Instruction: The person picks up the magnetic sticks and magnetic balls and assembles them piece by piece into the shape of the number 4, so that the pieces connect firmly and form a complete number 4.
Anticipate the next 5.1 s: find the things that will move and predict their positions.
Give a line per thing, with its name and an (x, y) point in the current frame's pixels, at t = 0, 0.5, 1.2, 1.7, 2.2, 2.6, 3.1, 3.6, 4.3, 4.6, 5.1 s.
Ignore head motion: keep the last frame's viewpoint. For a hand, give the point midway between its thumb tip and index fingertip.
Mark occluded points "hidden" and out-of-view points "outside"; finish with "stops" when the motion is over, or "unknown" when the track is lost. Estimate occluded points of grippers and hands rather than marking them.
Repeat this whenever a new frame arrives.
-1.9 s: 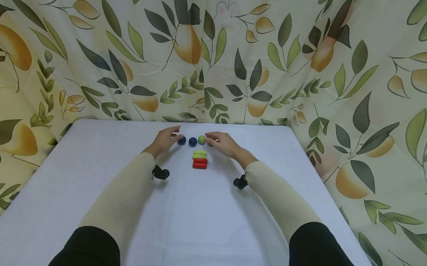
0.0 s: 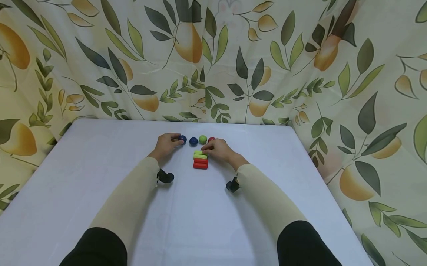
blue magnetic ball: (183, 140) (182, 140) (181, 140) (180, 142) (180, 146) (181, 150) (183, 159) (188, 168) (192, 173) stops
yellow-green magnetic stick: (200, 152) (200, 152) (202, 152) (204, 152) (209, 153) (212, 157) (213, 163) (212, 170) (206, 176) stops
left hand: (190, 138) (189, 138) (188, 139) (186, 141) (187, 146) (187, 150) (190, 159) (195, 167) (199, 173) stops
right hand: (210, 151) (210, 151) (211, 151) (214, 150) (218, 152) (221, 155) (222, 161) (221, 168) (215, 174) stops

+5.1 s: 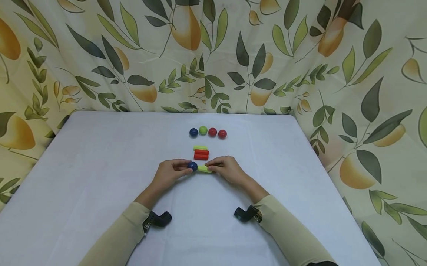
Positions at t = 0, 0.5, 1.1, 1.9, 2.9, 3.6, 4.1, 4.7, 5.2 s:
right hand: (214, 166) (214, 165) (215, 162) (205, 130) (200, 131) (199, 134) (198, 136) stops

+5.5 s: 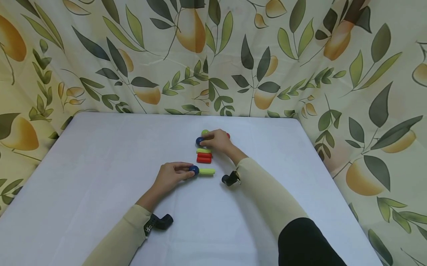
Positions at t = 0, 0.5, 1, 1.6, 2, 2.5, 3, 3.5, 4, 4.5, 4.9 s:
blue magnetic ball: (200, 142) (210, 144) (218, 151) (222, 163) (222, 169) (220, 171) (221, 173) (221, 176) stops
right hand: (209, 140) (219, 143) (227, 151) (232, 163) (232, 169) (229, 171) (229, 174) (230, 176) stops

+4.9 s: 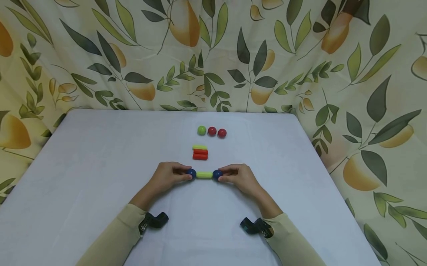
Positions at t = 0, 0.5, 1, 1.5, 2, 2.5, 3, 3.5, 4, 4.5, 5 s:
left hand: (199, 174) (199, 173) (197, 160) (202, 155) (203, 157) (202, 157) stops
right hand: (226, 175) (226, 174) (226, 175) (227, 175) (226, 175) (226, 175) (226, 175) (226, 175) (227, 175) (231, 170) (238, 146)

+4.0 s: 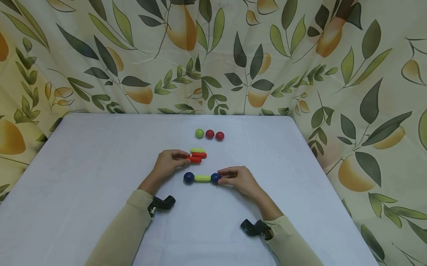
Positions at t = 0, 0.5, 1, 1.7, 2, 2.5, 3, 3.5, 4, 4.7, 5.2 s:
red magnetic ball: (220, 136) (220, 136) (220, 136) (220, 136) (219, 136) (220, 138) (221, 145) (219, 152) (216, 157) (211, 160) (207, 161)
right hand: (225, 177) (229, 172) (235, 148) (229, 134) (228, 135) (229, 137) (229, 144) (227, 151) (225, 156) (219, 159) (215, 160)

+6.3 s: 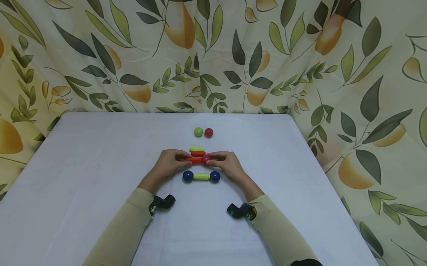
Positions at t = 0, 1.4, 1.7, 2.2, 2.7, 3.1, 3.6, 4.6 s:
red magnetic stick: (194, 160) (192, 157) (193, 157) (191, 156) (190, 155) (187, 155) (185, 157) (188, 161)
red magnetic ball: (206, 160) (203, 154) (204, 152) (199, 148) (196, 147) (191, 145) (183, 145) (188, 149)
right hand: (214, 159) (222, 174) stops

